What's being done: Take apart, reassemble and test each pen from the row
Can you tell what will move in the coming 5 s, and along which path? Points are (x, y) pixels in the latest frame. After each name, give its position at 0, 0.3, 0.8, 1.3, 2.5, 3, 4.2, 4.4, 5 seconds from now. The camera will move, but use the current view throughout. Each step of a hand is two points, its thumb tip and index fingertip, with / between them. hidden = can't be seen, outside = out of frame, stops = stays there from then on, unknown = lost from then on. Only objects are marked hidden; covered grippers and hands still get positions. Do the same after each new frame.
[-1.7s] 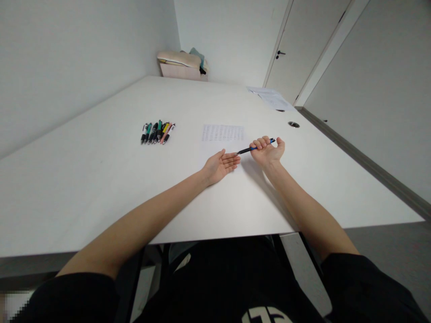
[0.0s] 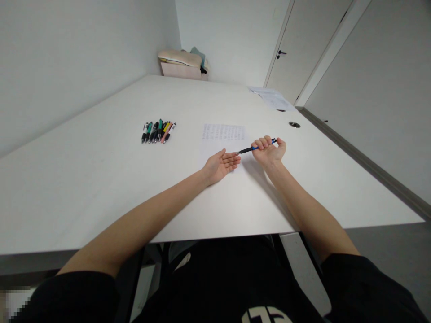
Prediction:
blue pen with black grip: (258, 146) (258, 146) (258, 146) (258, 146) (256, 142) (260, 147) (246, 125) (246, 127) (243, 128)
left hand: (226, 150)/(236, 154) (225, 150)/(237, 153) (226, 150)/(237, 153) (226, 150)/(237, 154) (237, 156)/(235, 156) (238, 157)/(237, 157) (214, 165)/(217, 160) stops
right hand: (279, 137)/(272, 145) (279, 136)/(272, 145) (279, 136)/(272, 145) (281, 136)/(272, 144) (262, 131)/(258, 135) (239, 154)/(240, 153) (235, 133)/(237, 133) (235, 134)/(236, 135) (234, 135)/(235, 136)

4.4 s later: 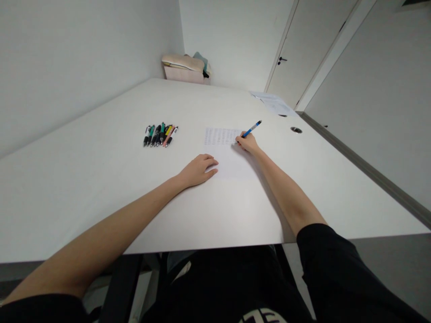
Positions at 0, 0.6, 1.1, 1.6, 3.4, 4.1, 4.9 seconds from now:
blue pen with black grip: (249, 132) (246, 133) (247, 133) (248, 132) (247, 132) (254, 132) (262, 152)
left hand: (217, 171)/(219, 165) (218, 170)/(220, 165) (218, 170)/(219, 165) (217, 170)/(219, 165) (217, 170)/(219, 165) (217, 170)/(219, 165) (226, 160)/(227, 156)
right hand: (237, 139)/(239, 140) (236, 139)/(237, 141) (237, 139)/(238, 142) (237, 139)/(238, 141) (238, 139)/(239, 141) (241, 135)/(243, 137) (244, 147)/(250, 155)

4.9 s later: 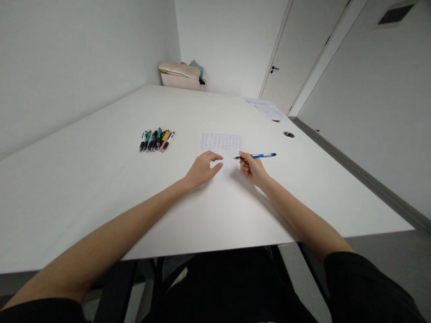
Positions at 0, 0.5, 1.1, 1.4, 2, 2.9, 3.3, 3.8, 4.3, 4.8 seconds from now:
blue pen with black grip: (256, 156) (256, 158) (254, 158) (257, 158) (256, 159) (256, 158) (254, 158) (249, 148) (256, 140) (289, 149)
left hand: (222, 164)/(223, 160) (235, 162)/(234, 165) (235, 166)/(235, 168) (226, 159)/(234, 165) (225, 160)/(235, 166) (227, 160)/(235, 166) (238, 168)/(236, 170) (234, 164)/(233, 167) (230, 159)/(232, 163) (191, 157)/(191, 160)
right hand: (238, 152)/(245, 159) (238, 152)/(243, 159) (276, 149)/(268, 154) (278, 150)/(270, 156) (276, 150)/(269, 157) (280, 148)/(268, 156) (275, 141)/(266, 153) (243, 154)/(247, 148) (251, 145)/(253, 141) (289, 152)/(289, 150)

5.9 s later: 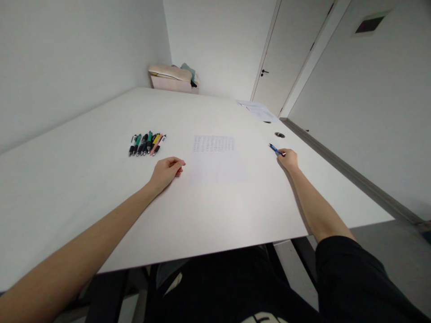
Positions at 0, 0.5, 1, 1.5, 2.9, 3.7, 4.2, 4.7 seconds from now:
green pen with black grip: (149, 143) (149, 143) (149, 143) (149, 143) hidden (226, 161) (223, 166) (223, 165)
left hand: (185, 163)/(184, 165) (184, 163)/(185, 166) (185, 163)/(185, 166) (186, 165)/(185, 168) (150, 141)/(142, 145) (215, 171)/(211, 171) (212, 169)/(209, 165) (210, 168)/(208, 163)
right hand: (280, 155)/(277, 151) (278, 154)/(276, 151) (278, 152)/(276, 150) (239, 169)/(240, 170) (237, 169)/(237, 169) (237, 168)/(236, 167) (236, 164)/(236, 164) (237, 167)/(238, 164)

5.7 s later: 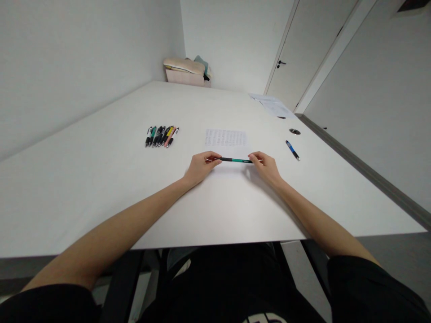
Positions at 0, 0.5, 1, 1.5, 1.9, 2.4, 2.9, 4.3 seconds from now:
right hand: (251, 156)/(249, 159) (237, 165)/(235, 161) stops

